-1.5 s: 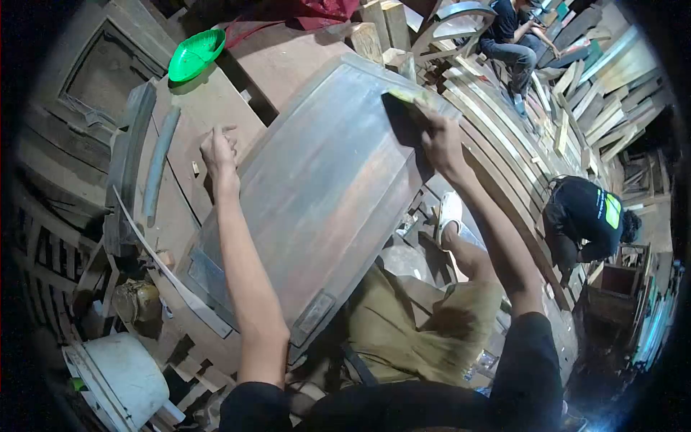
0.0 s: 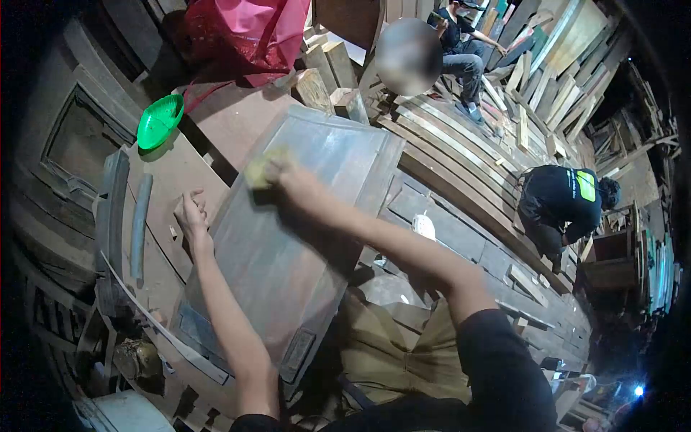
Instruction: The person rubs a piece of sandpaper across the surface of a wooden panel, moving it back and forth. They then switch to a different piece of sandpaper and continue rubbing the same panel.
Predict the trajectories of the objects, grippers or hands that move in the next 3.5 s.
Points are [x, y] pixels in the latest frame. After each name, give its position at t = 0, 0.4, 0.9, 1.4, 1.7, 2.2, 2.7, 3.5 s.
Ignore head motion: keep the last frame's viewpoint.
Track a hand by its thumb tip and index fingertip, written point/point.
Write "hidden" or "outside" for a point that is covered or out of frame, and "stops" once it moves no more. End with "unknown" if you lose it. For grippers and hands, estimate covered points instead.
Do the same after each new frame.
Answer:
sandpaper sheet, yellow on one side and grey on the other: [266, 170] [255, 186] [247, 222] [249, 196] [249, 219] [281, 193] [412, 308] [405, 309]
left hand: [188, 192]/[201, 191] [186, 195]/[203, 193] [185, 193]/[202, 190] [183, 194]/[202, 191] [185, 192]/[202, 193] [184, 191]/[201, 190] [183, 190]/[200, 190] [210, 180]/[207, 184]
right hand: [277, 181]/[266, 167] [277, 199]/[263, 191] [271, 235]/[252, 228] [271, 198]/[254, 195] [274, 227]/[253, 222] [307, 218]/[292, 202] [420, 310]/[412, 313] [410, 308]/[412, 316]

